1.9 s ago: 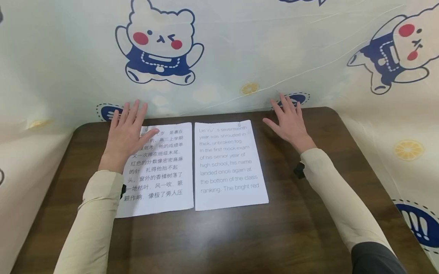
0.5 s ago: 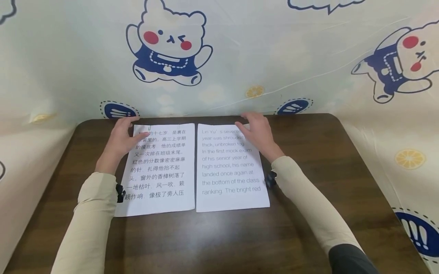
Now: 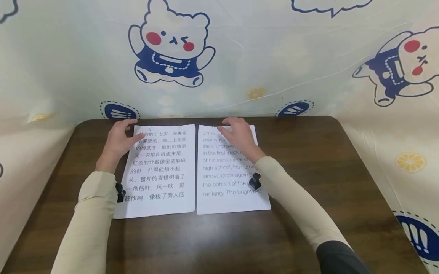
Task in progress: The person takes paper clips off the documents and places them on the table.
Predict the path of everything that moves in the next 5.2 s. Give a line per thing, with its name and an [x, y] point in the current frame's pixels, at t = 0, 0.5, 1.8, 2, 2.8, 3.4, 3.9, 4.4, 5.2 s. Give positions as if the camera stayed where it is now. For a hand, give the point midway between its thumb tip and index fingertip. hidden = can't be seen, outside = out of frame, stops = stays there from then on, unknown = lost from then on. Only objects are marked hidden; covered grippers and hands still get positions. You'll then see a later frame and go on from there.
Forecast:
Chinese text document: [159, 170] [159, 170] [160, 168] [159, 168] [155, 170] [154, 173] [155, 175] [157, 176] [155, 180]
dark green paper clip: [150, 129] [150, 129] [150, 129] [148, 125] [138, 123] [135, 125] [137, 126] [139, 127] [137, 130]
left hand: [132, 127] [129, 128] [130, 126] [130, 126] [120, 124] [117, 124] [119, 125] [122, 126] [120, 130]
right hand: [214, 124] [196, 123] [183, 129] [181, 127] [176, 125] [173, 122] [165, 125] [166, 127] [162, 128]

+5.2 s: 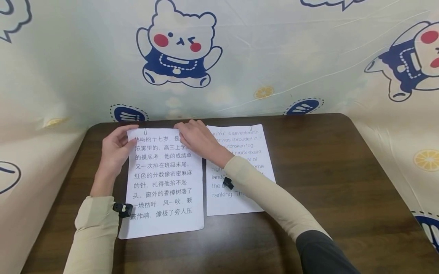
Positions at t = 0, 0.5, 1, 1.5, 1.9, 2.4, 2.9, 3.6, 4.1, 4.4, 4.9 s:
yellow paper clip: hidden hidden hidden hidden hidden hidden [183, 130] [193, 121] [211, 121] [226, 125] [248, 129]
right hand: [170, 130] [170, 129] [169, 128] [170, 128] [171, 128] [172, 127] [174, 127] [184, 119] [205, 120] [220, 124] [239, 129]

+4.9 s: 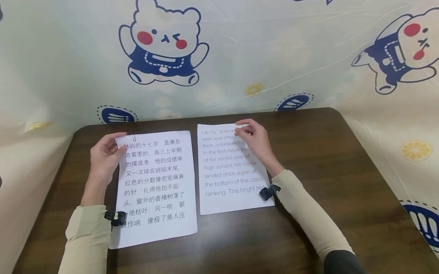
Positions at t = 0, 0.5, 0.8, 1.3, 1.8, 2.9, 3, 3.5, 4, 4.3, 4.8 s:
yellow paper clip: [238, 126] [255, 132] [264, 138] [270, 145] stops
right hand: [230, 127] [248, 131] [259, 136] [265, 142] [266, 144] [257, 133] [251, 131] [223, 125] [195, 123] [179, 123] [151, 124]

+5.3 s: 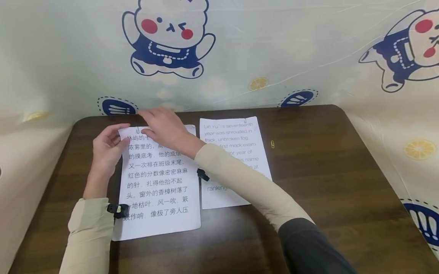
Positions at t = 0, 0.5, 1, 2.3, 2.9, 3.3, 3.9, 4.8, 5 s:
dark green paper clip: [137, 130] [137, 130] hidden hidden hidden hidden [134, 115] [190, 104] [210, 105]
right hand: [132, 121] [127, 126] [123, 131] [130, 130] [130, 128] [130, 127] [127, 118] [181, 104] [201, 104]

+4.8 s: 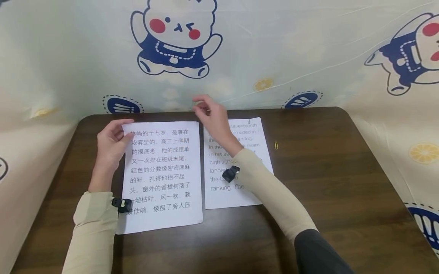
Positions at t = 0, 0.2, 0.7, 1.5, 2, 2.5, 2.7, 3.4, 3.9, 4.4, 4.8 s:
dark green paper clip: [195, 104] [215, 105] [244, 109] [281, 128] [284, 141] [284, 142] [284, 143] [285, 143] [285, 143] [285, 145] hidden
left hand: [125, 125] [125, 124] [129, 123] [131, 121] [131, 121] [132, 120] [132, 120] [133, 118] [157, 129] [189, 123] [198, 119]
right hand: [186, 103] [206, 104] [236, 110] [274, 128] [278, 141] [278, 142] [279, 142] [279, 142] [280, 143] [274, 134] [269, 128]

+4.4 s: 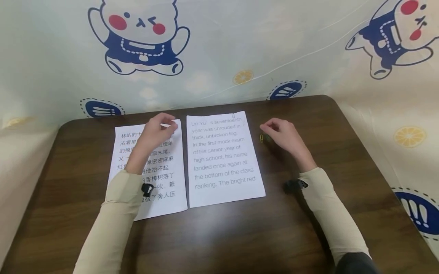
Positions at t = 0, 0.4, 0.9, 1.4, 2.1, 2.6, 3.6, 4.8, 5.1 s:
left hand: [168, 122] [178, 117] [183, 117] [185, 120] [183, 118] stops
right hand: [256, 127] [251, 122] [244, 112] [235, 115] [237, 114] [235, 110] [236, 110] [227, 115] [226, 114]

